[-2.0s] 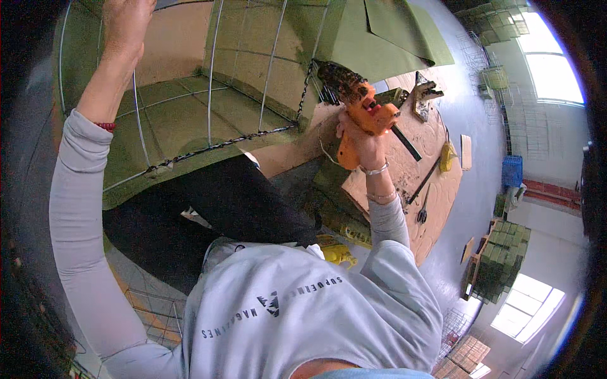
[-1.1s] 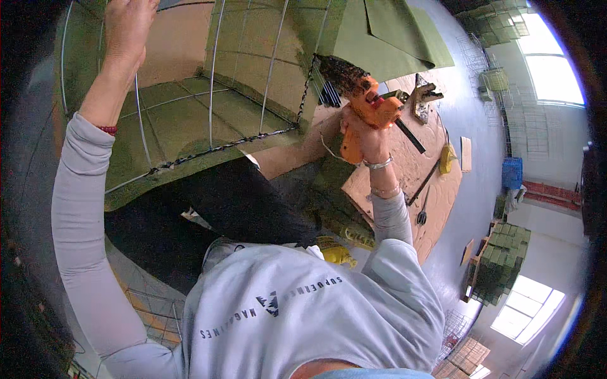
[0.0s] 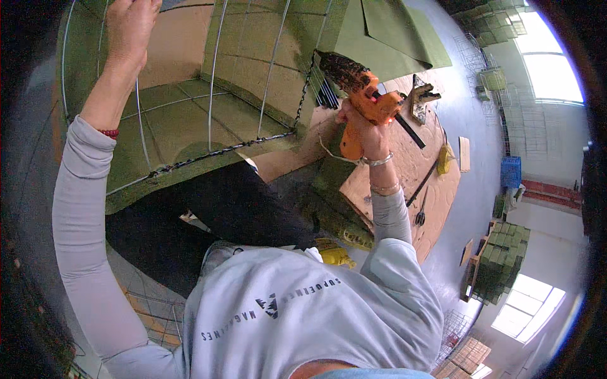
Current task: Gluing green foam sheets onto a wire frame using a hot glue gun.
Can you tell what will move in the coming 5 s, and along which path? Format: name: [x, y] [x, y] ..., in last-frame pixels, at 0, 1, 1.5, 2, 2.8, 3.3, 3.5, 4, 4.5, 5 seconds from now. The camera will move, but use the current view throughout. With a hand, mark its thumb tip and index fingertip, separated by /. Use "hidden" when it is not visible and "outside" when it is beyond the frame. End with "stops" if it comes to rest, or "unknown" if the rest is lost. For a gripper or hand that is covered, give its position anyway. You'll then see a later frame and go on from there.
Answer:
orange hot glue gun: [363, 92] [367, 83] [366, 77] [370, 74] [374, 68] [377, 64] [376, 60] [376, 53] [377, 46] [377, 46]
right hand: [344, 108]/[347, 102] [348, 97]/[351, 93] [350, 90]/[349, 89] [352, 87]/[353, 87] [356, 81]/[357, 82] [359, 76]/[359, 76] [358, 72]/[358, 73] [359, 65]/[358, 62] stops

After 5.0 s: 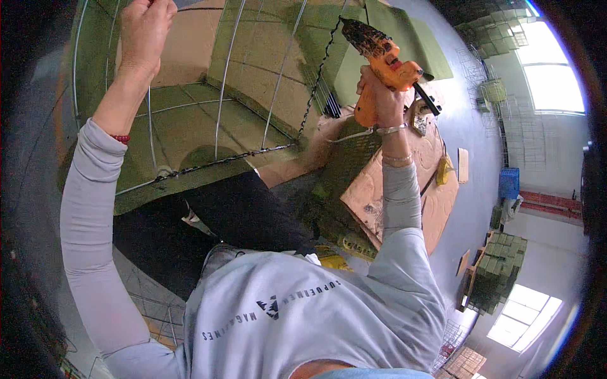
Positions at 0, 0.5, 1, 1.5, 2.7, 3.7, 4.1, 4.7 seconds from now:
orange hot glue gun: [383, 60] [392, 70] [426, 151] [413, 146] [412, 140] stops
wire frame covered with green foam: [205, 92] [195, 89] [184, 46] [179, 39] [184, 55] [146, 52] [145, 58] [178, 59]
left hand: outside outside outside [104, 5]/[115, 4] outside [104, 18]/[103, 25] unknown
right hand: [364, 73]/[365, 72] [377, 73]/[376, 70] [426, 150]/[420, 144] [418, 148]/[408, 142] [311, 79]/[303, 66] [412, 225]/[401, 230] [343, 268]/[334, 278] [350, 264]/[341, 272]

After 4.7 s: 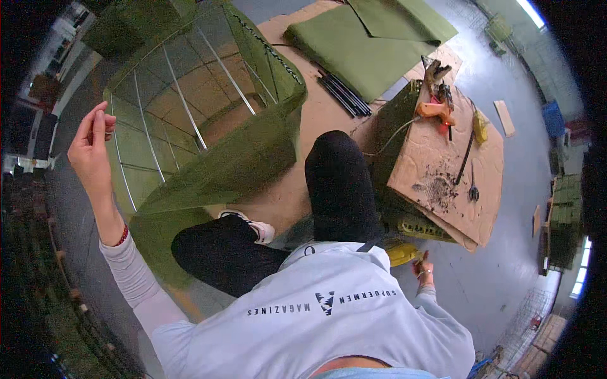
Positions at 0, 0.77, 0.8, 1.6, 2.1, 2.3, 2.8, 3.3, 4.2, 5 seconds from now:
wire frame covered with green foam: [201, 112] [196, 108] [196, 109] [185, 123] [180, 117] [176, 115] [177, 119] [179, 119] [180, 128] [171, 128]
left hand: [98, 113]/[103, 103] [118, 216]/[125, 197] [118, 214]/[126, 194] [283, 187]/[286, 171] [271, 151]/[272, 135] [265, 145]/[264, 131] [263, 139]/[262, 130] [271, 136]/[264, 133] [265, 142]/[262, 130] [232, 138]/[224, 121]
right hand: [423, 251]/[417, 262] [325, 90]/[316, 77] [323, 90]/[312, 79] [301, 144]/[288, 132] [289, 136]/[278, 122] [286, 136]/[273, 121] [282, 130]/[268, 121] [283, 134]/[277, 129] [286, 132]/[277, 128] [276, 135]/[258, 123]

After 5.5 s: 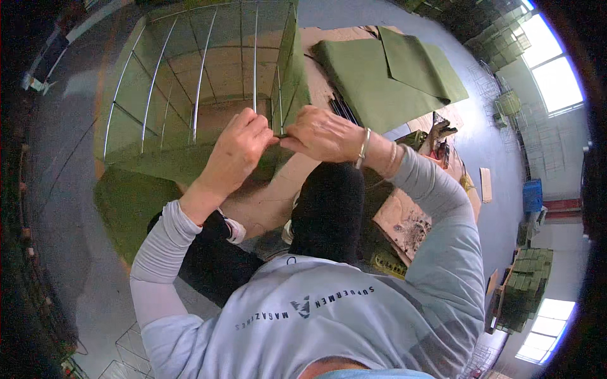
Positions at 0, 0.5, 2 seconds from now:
left hand: [269, 143]/[267, 136] [272, 146]/[264, 142] [283, 145]/[276, 141]
right hand: [289, 144]/[294, 136] [301, 130]/[306, 125] [317, 108]/[336, 112]

